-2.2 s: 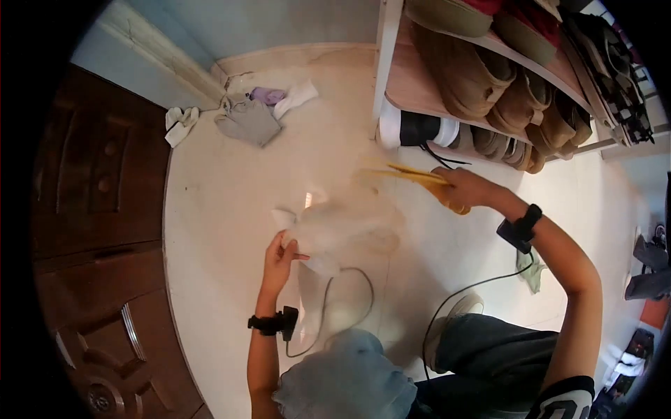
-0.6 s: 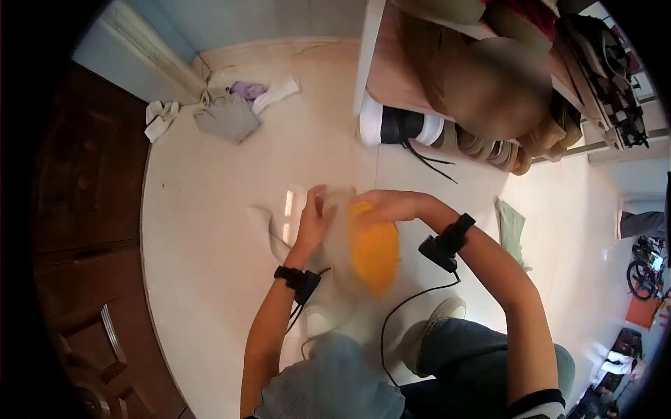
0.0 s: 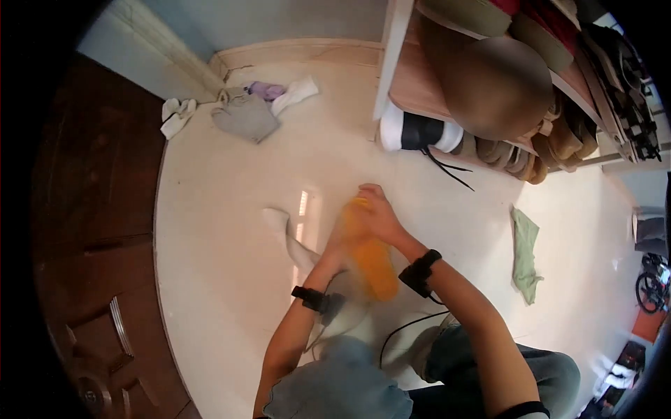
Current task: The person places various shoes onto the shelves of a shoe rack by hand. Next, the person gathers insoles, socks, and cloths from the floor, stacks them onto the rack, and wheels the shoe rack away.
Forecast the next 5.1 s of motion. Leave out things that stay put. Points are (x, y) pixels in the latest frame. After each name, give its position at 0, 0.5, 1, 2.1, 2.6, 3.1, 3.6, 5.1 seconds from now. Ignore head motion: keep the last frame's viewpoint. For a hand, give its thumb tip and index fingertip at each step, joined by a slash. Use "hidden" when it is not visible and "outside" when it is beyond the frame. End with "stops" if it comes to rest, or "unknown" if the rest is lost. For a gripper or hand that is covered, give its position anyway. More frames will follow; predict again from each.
pair of yellow insoles: (368, 251) (367, 215) (362, 217) (374, 212) (349, 233) (351, 230) (363, 225) (498, 251)
white sock: (292, 243) (292, 243) (292, 243) (310, 229) (332, 263) hidden hidden hidden
left hand: (371, 233)/(358, 206) (317, 186)/(334, 188) (337, 200)/(346, 195) (294, 226)/(302, 224) (334, 232)/(339, 220) (347, 239)/(342, 218) (367, 247)/(368, 233) (456, 188)/(456, 156)
right hand: (354, 207)/(357, 199) (363, 191)/(355, 203) (377, 186)/(376, 190) (382, 205)/(375, 204) (353, 217)/(348, 213) (360, 217)/(353, 201) (371, 211)/(367, 196) (518, 242)/(511, 217)

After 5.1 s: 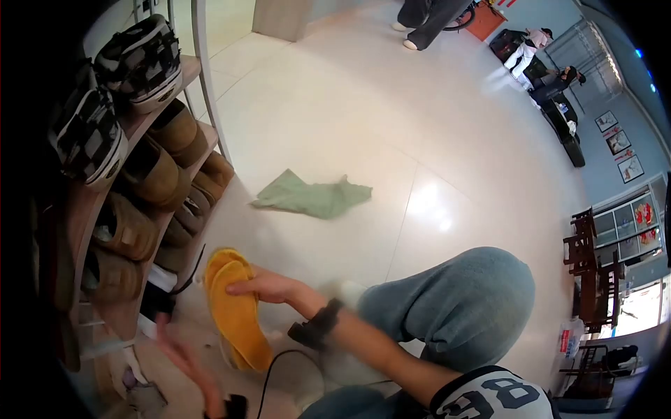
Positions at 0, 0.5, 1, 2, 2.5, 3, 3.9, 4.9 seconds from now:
pair of yellow insoles: (236, 310) (244, 350) (246, 332) (238, 341) (243, 341) (232, 412) (247, 418) (267, 341)
pair of beige insoles: hidden hidden hidden hidden (238, 355) (218, 404) (224, 403) (259, 337)
white sock: hidden hidden (235, 343) hidden hidden (214, 413) (214, 411) (251, 335)
gray socks: (147, 398) (147, 398) (147, 398) (147, 398) (149, 411) (188, 408) (197, 389) (241, 344)
left hand: (177, 337)/(157, 322) (239, 364)/(229, 349) (241, 352)/(238, 342) (164, 400)/(148, 400) (157, 418)/outside outside (202, 405)/(184, 398) (132, 351)/(119, 349)
right hand: (229, 289)/(213, 276) (235, 336)/(222, 327) (234, 305)/(224, 298) (223, 324)/(217, 314) (233, 328)/(225, 317) (219, 407)/(205, 405) (240, 410)/(219, 400) (235, 324)/(232, 307)

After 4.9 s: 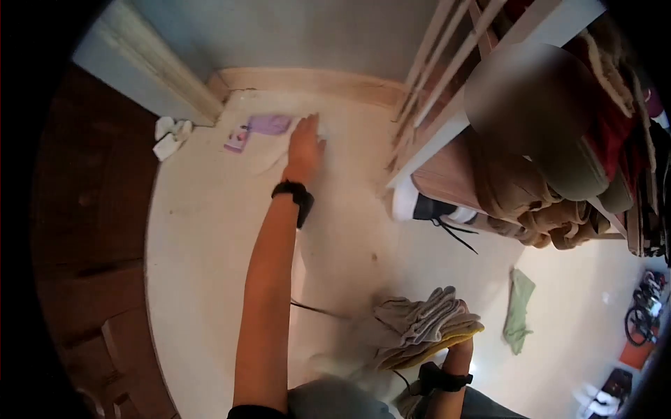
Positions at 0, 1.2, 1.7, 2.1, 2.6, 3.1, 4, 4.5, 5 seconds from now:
pair of yellow insoles: (432, 348) (425, 354) (382, 362) (370, 350) (367, 332) (297, 239) (297, 238) (351, 253) (433, 331)
pair of beige insoles: (432, 337) (414, 348) (397, 322) (381, 329) hidden hidden hidden (340, 257) (421, 331)
white sock: (430, 328) (413, 327) (384, 316) (374, 318) (361, 290) hidden hidden (326, 256) (396, 332)
gray socks: (411, 314) (388, 291) (375, 278) (363, 282) (339, 288) (324, 261) (324, 254) (327, 228) (371, 326)
white sock: (285, 155) (358, 323) (356, 303) (352, 309) (347, 302) hidden hidden (311, 269) (366, 345)
purple sock: (257, 127) (257, 127) (257, 127) (257, 127) (257, 127) (259, 128) (199, 147) (257, 204) (298, 255)
white work gloves: (171, 136) (171, 136) (171, 136) (171, 136) (171, 136) (171, 136) (171, 141) (223, 209) (255, 242)
left hand: (319, 136)/(315, 115) (367, 314)/(373, 309) (346, 298)/(355, 294) (340, 321)/(354, 301) (358, 335)/(345, 296) (228, 155)/(223, 141) (179, 164)/(179, 159) (231, 234)/(224, 224) (256, 280)/(249, 264)
right hand: (442, 312)/(449, 299) (441, 334)/(423, 310) (396, 350)/(398, 306) (382, 349)/(385, 318) (371, 325)/(378, 274) (298, 203)/(314, 182) (297, 206)/(309, 186) (346, 225)/(336, 216) (413, 292)/(395, 280)

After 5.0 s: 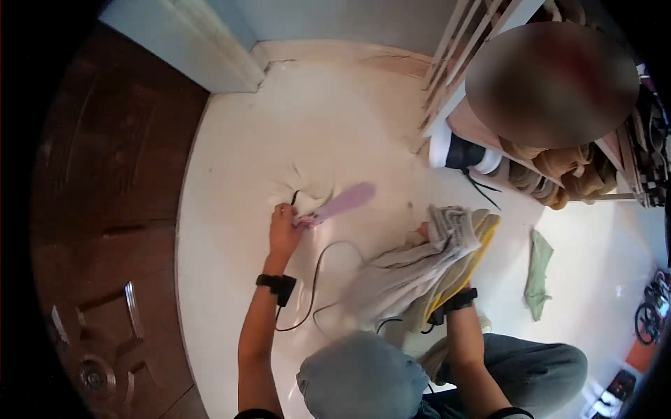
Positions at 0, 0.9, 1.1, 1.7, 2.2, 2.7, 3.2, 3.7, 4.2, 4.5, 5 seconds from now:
pair of yellow insoles: (465, 267) (463, 281) (458, 282) (452, 280) (463, 283) (471, 301) (495, 341) (486, 197) (481, 158) (488, 150) (485, 139)
pair of beige insoles: (455, 267) (449, 280) (445, 282) (440, 278) (453, 282) (467, 282) (492, 318) hidden hidden hidden hidden
white sock: (432, 268) (433, 282) (429, 283) (423, 281) (427, 287) (449, 284) (473, 312) hidden hidden hidden hidden
gray socks: (409, 262) (427, 265) (424, 264) (416, 261) (413, 265) (436, 278) (474, 305) (510, 235) hidden hidden hidden
white sock: (404, 283) (410, 282) (410, 282) (403, 279) (399, 289) (441, 284) (466, 309) hidden hidden hidden hidden
purple sock: (338, 204) (362, 202) (364, 203) (291, 169) (316, 197) (371, 232) (468, 256) hidden hidden hidden hidden
white work gloves: (300, 189) (312, 192) (313, 193) (329, 202) (328, 202) (393, 235) (482, 268) (510, 193) (520, 147) (529, 166) hidden
left hand: (298, 226)/(293, 209) (335, 233)/(330, 214) (335, 227)/(332, 214) (298, 213)/(293, 204) (341, 236)/(342, 218) (359, 241)/(366, 209) (455, 286)/(466, 243) (476, 182)/(464, 156) (468, 91)/(477, 95) (467, 85)/(476, 91) (470, 73)/(464, 70)
right hand: (447, 228)/(431, 218) (468, 255)/(456, 240) (464, 258)/(453, 241) (458, 262)/(447, 244) (459, 247)/(451, 235) (472, 250)/(453, 239) (478, 308)/(476, 276) (493, 152)/(500, 133) (465, 97)/(466, 100) (469, 81)/(464, 73) (491, 70)/(495, 65)

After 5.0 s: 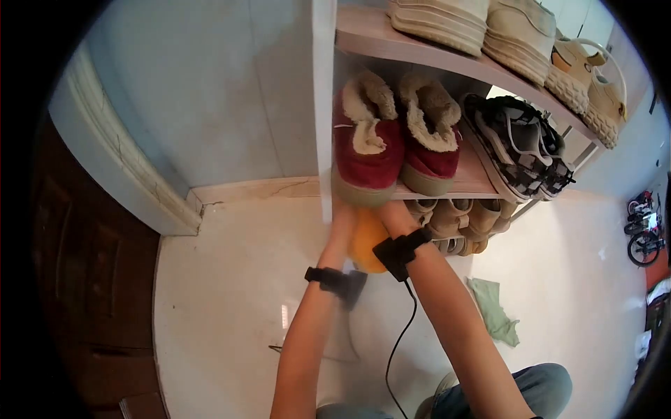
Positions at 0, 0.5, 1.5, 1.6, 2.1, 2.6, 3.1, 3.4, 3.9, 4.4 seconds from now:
pair of yellow insoles: (367, 241) (341, 179) (334, 205) (337, 212) (349, 209) (349, 209) (349, 209) (349, 209) hidden hidden
gray socks: hidden hidden (362, 227) (363, 224) (367, 214) (367, 214) (367, 214) (367, 214) hidden hidden
purple sock: hidden hidden hidden hidden hidden (389, 234) (382, 221) (382, 221) hidden hidden
white work gloves: hidden hidden hidden hidden (366, 212) (377, 224) (375, 231) (375, 231) hidden hidden
green cloth: (494, 311) (494, 311) (494, 311) (494, 311) (494, 311) (494, 311) (476, 309) (410, 335) hidden (614, 56)
shoe rack with shoes: (456, 141) (456, 141) (456, 141) (456, 141) (456, 141) (456, 141) (456, 141) (456, 141) (495, 60) (492, 77)
left hand: (345, 188)/(344, 184) (355, 210)/(366, 215) (334, 226)/(348, 223) (336, 224)/(349, 221) (359, 258)/(351, 231) (351, 252)/(343, 235) (384, 342)/(395, 329) (353, 303)/(354, 285) unknown
right hand: (358, 179)/(362, 172) (369, 161)/(374, 153) (372, 173)/(376, 162) (382, 195)/(385, 183) (372, 223)/(376, 206) (384, 271)/(393, 245) (464, 324)/(474, 317) (425, 335)/(423, 336) (636, 83)/(627, 88) (604, 40)/(611, 61)

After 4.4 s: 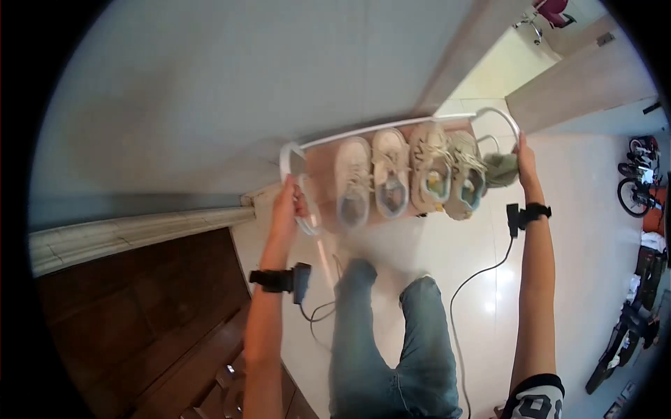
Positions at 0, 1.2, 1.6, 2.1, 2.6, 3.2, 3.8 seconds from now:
green cloth: (501, 170) (496, 160) (499, 161) (504, 157) (509, 164) (547, 170) hidden
shoe rack with shoes: (401, 176) (396, 171) (408, 167) (424, 157) (447, 152) (432, 164) (427, 170)
left hand: (289, 181)/(296, 200) (285, 176)/(294, 197) (286, 175)/(294, 198) (288, 172)/(294, 193) (286, 169)/(294, 189) (278, 192)/(268, 201) (274, 193)/(265, 190)
right hand: (522, 133)/(513, 154) (521, 134)/(516, 154) (518, 137)/(512, 156) (518, 137)/(512, 156) (512, 143)/(500, 157) (525, 157)/(520, 165) (533, 185)/(530, 172)

